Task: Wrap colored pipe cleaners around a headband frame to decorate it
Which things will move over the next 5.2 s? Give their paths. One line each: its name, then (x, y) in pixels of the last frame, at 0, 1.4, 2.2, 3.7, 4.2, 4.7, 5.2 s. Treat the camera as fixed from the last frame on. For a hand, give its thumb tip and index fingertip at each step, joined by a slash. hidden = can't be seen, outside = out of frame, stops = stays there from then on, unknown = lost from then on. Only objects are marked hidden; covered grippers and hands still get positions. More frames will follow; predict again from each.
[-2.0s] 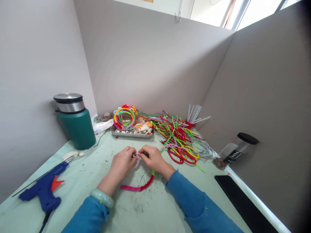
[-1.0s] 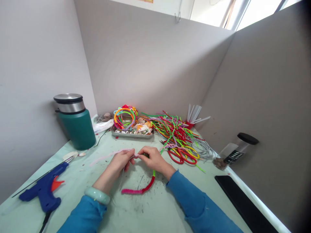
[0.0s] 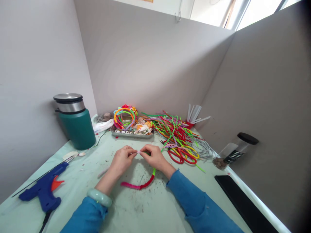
pale pink pipe cleaner: (104, 172) (131, 167) (130, 171) (110, 162) (105, 173) (125, 168) (128, 176)
left hand: (137, 153)/(139, 155) (139, 156)/(137, 163) (139, 154)/(138, 156) (137, 154)/(141, 154) (138, 153)/(138, 157) (139, 154)/(138, 151) (139, 157)/(138, 152)

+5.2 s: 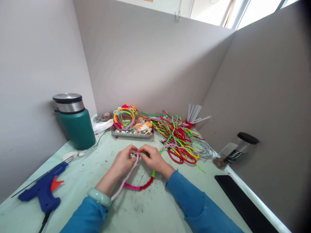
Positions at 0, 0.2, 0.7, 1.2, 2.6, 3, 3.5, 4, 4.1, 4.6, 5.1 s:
pale pink pipe cleaner: (128, 176) (129, 172) (128, 148) (128, 138) (139, 153) (142, 163) (142, 164) (141, 166) (133, 156) (138, 154) (137, 153)
left hand: (139, 157)/(138, 152) (138, 155)/(137, 155) (138, 152)/(136, 156) (136, 151)/(135, 153) (137, 152)/(139, 155) (140, 152)/(138, 150) (136, 156)/(138, 154) (137, 153)/(138, 156) (138, 153)/(137, 158) (137, 151)/(135, 158) (136, 152)/(133, 158)
right hand: (141, 154)/(138, 154) (141, 153)/(139, 153) (141, 155)/(139, 155) (141, 154)/(140, 154) (142, 153)/(140, 154) (141, 153)/(140, 154) (141, 153)/(140, 154) (141, 153)/(139, 154) (141, 153)/(139, 154) (143, 148)/(140, 151) (142, 148)/(140, 154)

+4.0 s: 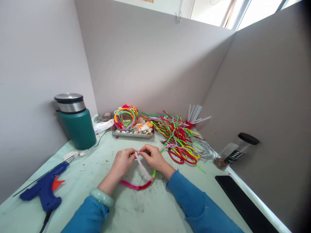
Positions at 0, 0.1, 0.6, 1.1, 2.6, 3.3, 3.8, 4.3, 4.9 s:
pale pink pipe cleaner: (142, 166) (134, 156) (138, 154) (138, 153) (125, 140) (137, 154) (136, 156) (137, 154) (138, 154)
left hand: (138, 153)/(139, 156) (139, 153)/(138, 158) (138, 151)/(135, 158) (137, 152)/(134, 158) (136, 153)/(140, 150) (139, 151)/(139, 151) (139, 153)/(139, 148) (138, 153)/(141, 151) (137, 151)/(135, 159)

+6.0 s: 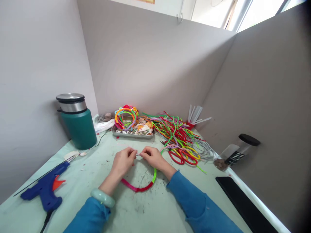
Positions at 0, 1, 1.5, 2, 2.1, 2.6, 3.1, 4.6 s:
pale pink pipe cleaner: (138, 155) (141, 153) (131, 167) (140, 166) (140, 164) (138, 153) (138, 154) (136, 166)
left hand: (137, 152)/(136, 157) (139, 153)/(140, 153) (141, 153)/(140, 151) (138, 156)/(139, 154) (139, 154)/(140, 154) (139, 151)/(136, 159) (138, 151)/(137, 157) (136, 156)/(139, 154)
right hand: (141, 154)/(143, 157) (146, 146)/(143, 152) (143, 151)/(143, 153) stops

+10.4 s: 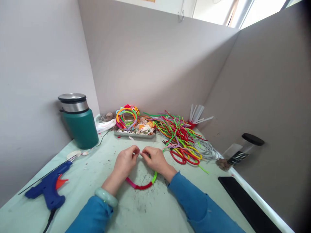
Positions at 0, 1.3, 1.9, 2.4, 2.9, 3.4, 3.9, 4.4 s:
pale pink pipe cleaner: (134, 142) (139, 161) (139, 162) (135, 152) (139, 154) (139, 155) (141, 152) (139, 159)
left hand: (137, 154)/(140, 153) (141, 152)/(141, 153) (137, 157)/(140, 156) (141, 153)/(140, 158) (140, 151)/(137, 162) (139, 149)/(138, 159) (138, 154)/(143, 151) (141, 152)/(142, 153)

